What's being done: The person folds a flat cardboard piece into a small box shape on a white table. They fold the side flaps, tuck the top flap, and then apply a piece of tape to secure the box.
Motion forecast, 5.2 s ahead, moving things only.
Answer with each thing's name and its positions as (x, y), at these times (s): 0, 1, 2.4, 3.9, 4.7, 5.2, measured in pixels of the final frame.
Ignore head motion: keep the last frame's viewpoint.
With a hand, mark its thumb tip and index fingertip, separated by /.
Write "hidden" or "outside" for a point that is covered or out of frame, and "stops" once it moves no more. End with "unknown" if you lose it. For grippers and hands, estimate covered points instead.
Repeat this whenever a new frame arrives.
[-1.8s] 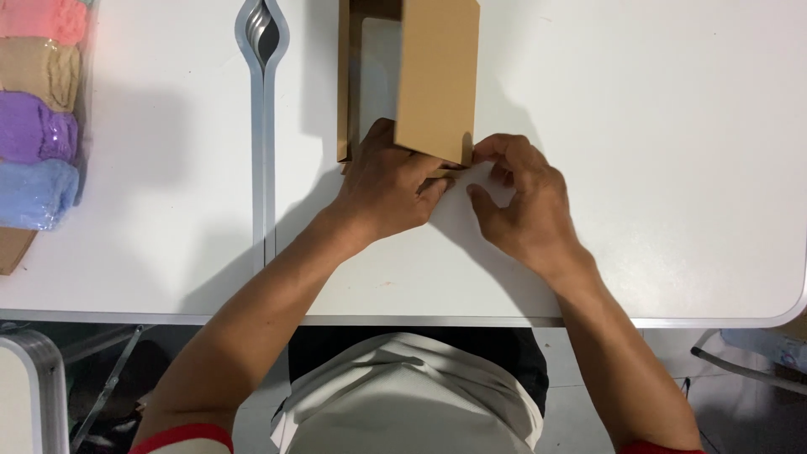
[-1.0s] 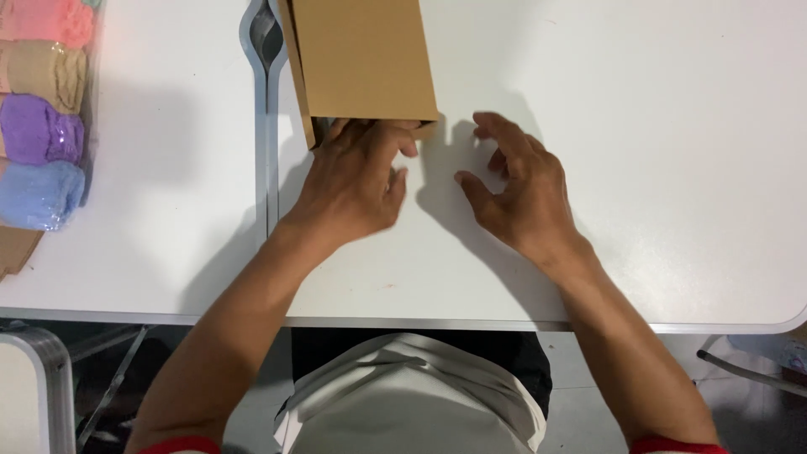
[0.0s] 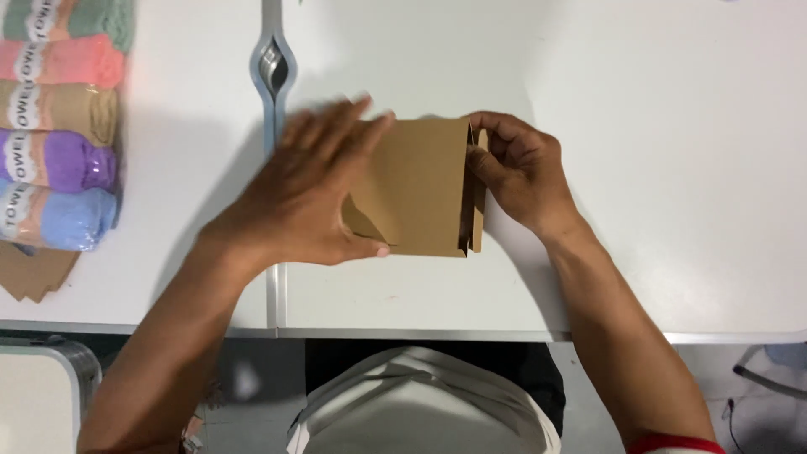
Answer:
brown cardboard box: (388, 187) (409, 196) (399, 198) (412, 204) (425, 214) (413, 244)
left hand: (382, 256)/(388, 116) (417, 269)/(414, 157) (355, 137)/(357, 107) (366, 137)/(361, 111) (370, 138)/(380, 129) (402, 176)/(409, 147)
right hand: (471, 149)/(460, 130) (466, 142)/(469, 150) (496, 127)/(473, 123) (478, 131)/(475, 120) (480, 127)/(474, 124) (442, 156)/(437, 152)

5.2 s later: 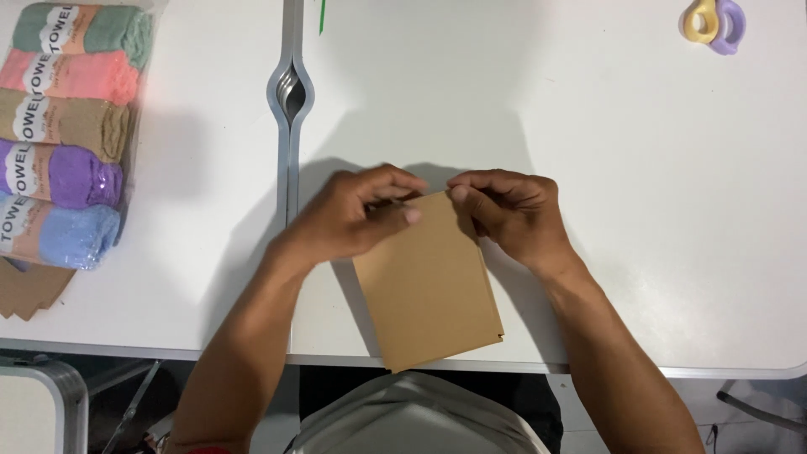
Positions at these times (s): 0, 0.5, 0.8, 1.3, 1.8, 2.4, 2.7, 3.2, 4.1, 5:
brown cardboard box: (426, 277) (413, 210) (414, 219) (409, 216) (415, 216) (416, 211) stops
left hand: (418, 212)/(426, 183) (356, 143)/(364, 128) (374, 156)/(373, 137) (374, 160)/(378, 132) (384, 163)/(383, 132) stops
right hand: (456, 192)/(451, 187) (456, 209)/(462, 180) (450, 200)/(447, 173) (400, 289)/(433, 194) (536, 199)/(555, 144) (499, 241)/(506, 202) (476, 268)/(493, 234) (493, 253)/(508, 238) (479, 290)/(524, 219) (507, 199)/(512, 180)

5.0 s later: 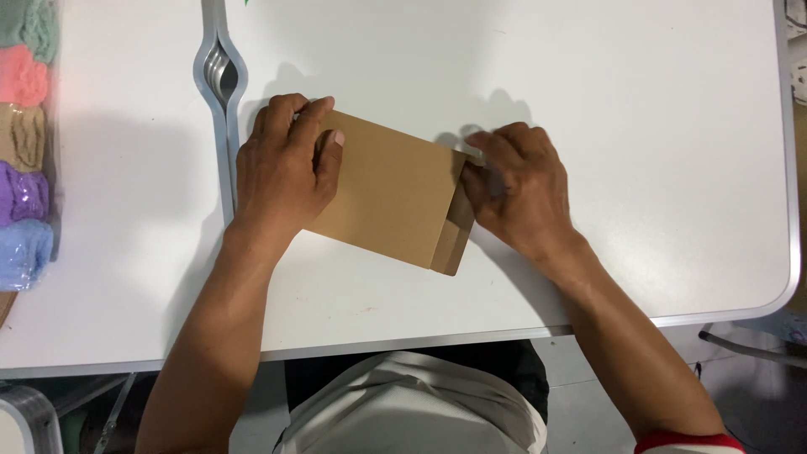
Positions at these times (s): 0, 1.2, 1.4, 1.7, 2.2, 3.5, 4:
right hand: (468, 167)/(470, 145) (456, 176)/(450, 159) (461, 179)/(449, 152) (452, 197)/(456, 145) (453, 260)/(453, 240) (431, 277)/(424, 278) (436, 263)/(436, 285)

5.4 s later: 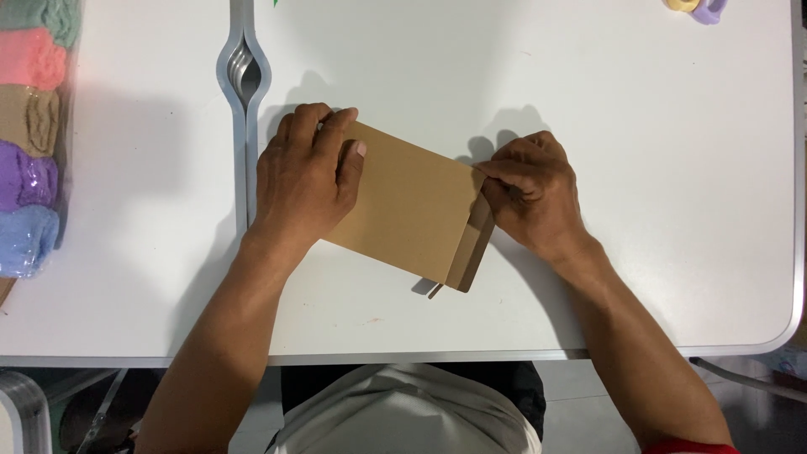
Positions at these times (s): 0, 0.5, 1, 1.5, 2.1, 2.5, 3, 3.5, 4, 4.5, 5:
brown cardboard box: (395, 199) (393, 202) (394, 202) (393, 206) (385, 203) (399, 203) (399, 210) (403, 217) (414, 219) (406, 222) (383, 254)
left hand: (356, 145)/(351, 117) (358, 146)/(352, 121) (357, 146)/(353, 117) (357, 148)/(352, 119) (325, 137)/(338, 119) (301, 152)/(324, 134) (330, 171)/(340, 147) (332, 168)/(341, 156) (340, 174)/(333, 163) (319, 190)/(312, 190) (333, 232)/(338, 152)
right hand: (486, 172)/(478, 174) (483, 170)/(477, 177) (493, 187)/(491, 182) (364, 284)/(397, 174) (356, 272)/(377, 167) (380, 257)/(379, 154) (389, 269)/(413, 162) (448, 279)/(431, 210) (407, 186)/(424, 149) (413, 169)/(418, 153) (416, 201)/(407, 182)

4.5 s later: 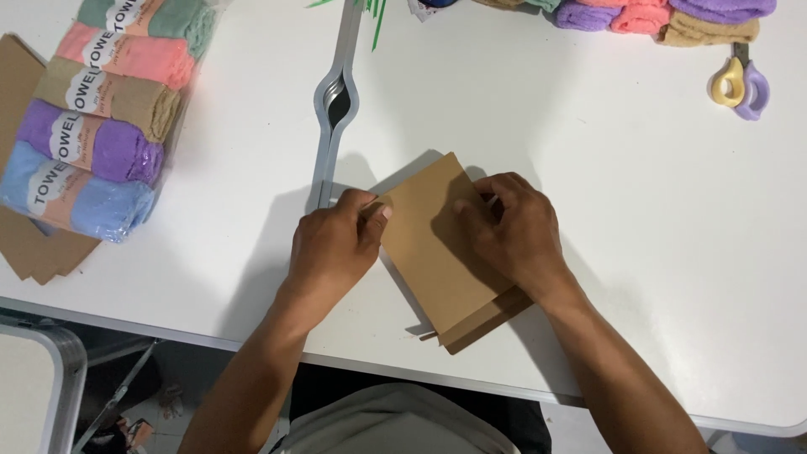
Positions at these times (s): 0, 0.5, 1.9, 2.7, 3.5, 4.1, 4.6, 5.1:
brown cardboard box: (454, 250) (444, 271) (463, 274) (468, 266) (460, 274) (458, 282) (465, 288) (494, 257)
left hand: (382, 208)/(372, 207) (409, 244)/(424, 178) (415, 249)/(420, 203) (405, 229)/(402, 198) (405, 229)/(405, 197) (417, 227)/(411, 202) (412, 233)/(426, 204) (445, 314)/(449, 275)
right hand: (468, 204)/(474, 191) (479, 230)/(475, 213) (477, 231)/(477, 223) (470, 231)/(472, 220) (468, 229)/(464, 219) (456, 234)/(458, 221) (458, 224)/(457, 224) (513, 180)/(515, 176)

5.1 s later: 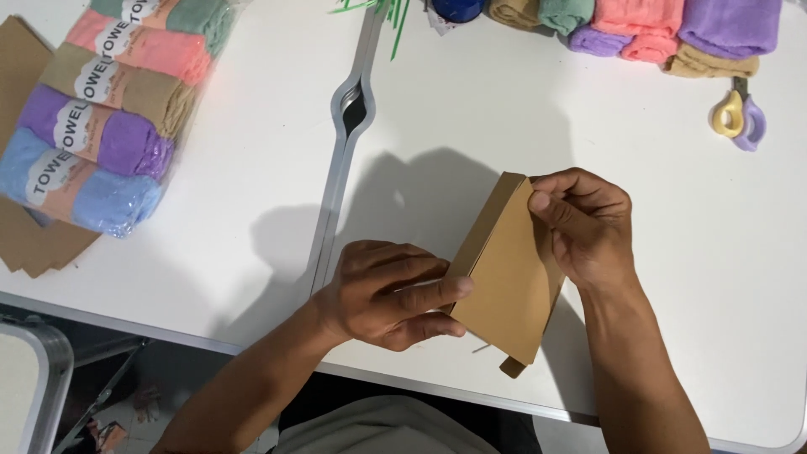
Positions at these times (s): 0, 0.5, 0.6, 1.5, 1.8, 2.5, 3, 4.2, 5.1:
brown cardboard box: (511, 271) (503, 265) (505, 262) (510, 315) (502, 338) (473, 306) (478, 304) (498, 228) (496, 226)
left hand: (463, 327)/(472, 288) (456, 325)/(441, 251) (453, 298)/(435, 232) (468, 327)/(469, 316) (471, 327)/(463, 310) (441, 240)/(442, 228) (436, 228)/(438, 224) (430, 200)/(431, 185) (419, 180)/(423, 144)
right hand: (528, 196)/(529, 193) (534, 190)/(537, 186) (543, 190)/(545, 187) (510, 238)/(512, 231) (503, 258)/(501, 252) (469, 247)/(472, 246) (461, 242)/(466, 242) (443, 280)/(448, 200) (438, 290)/(444, 201)

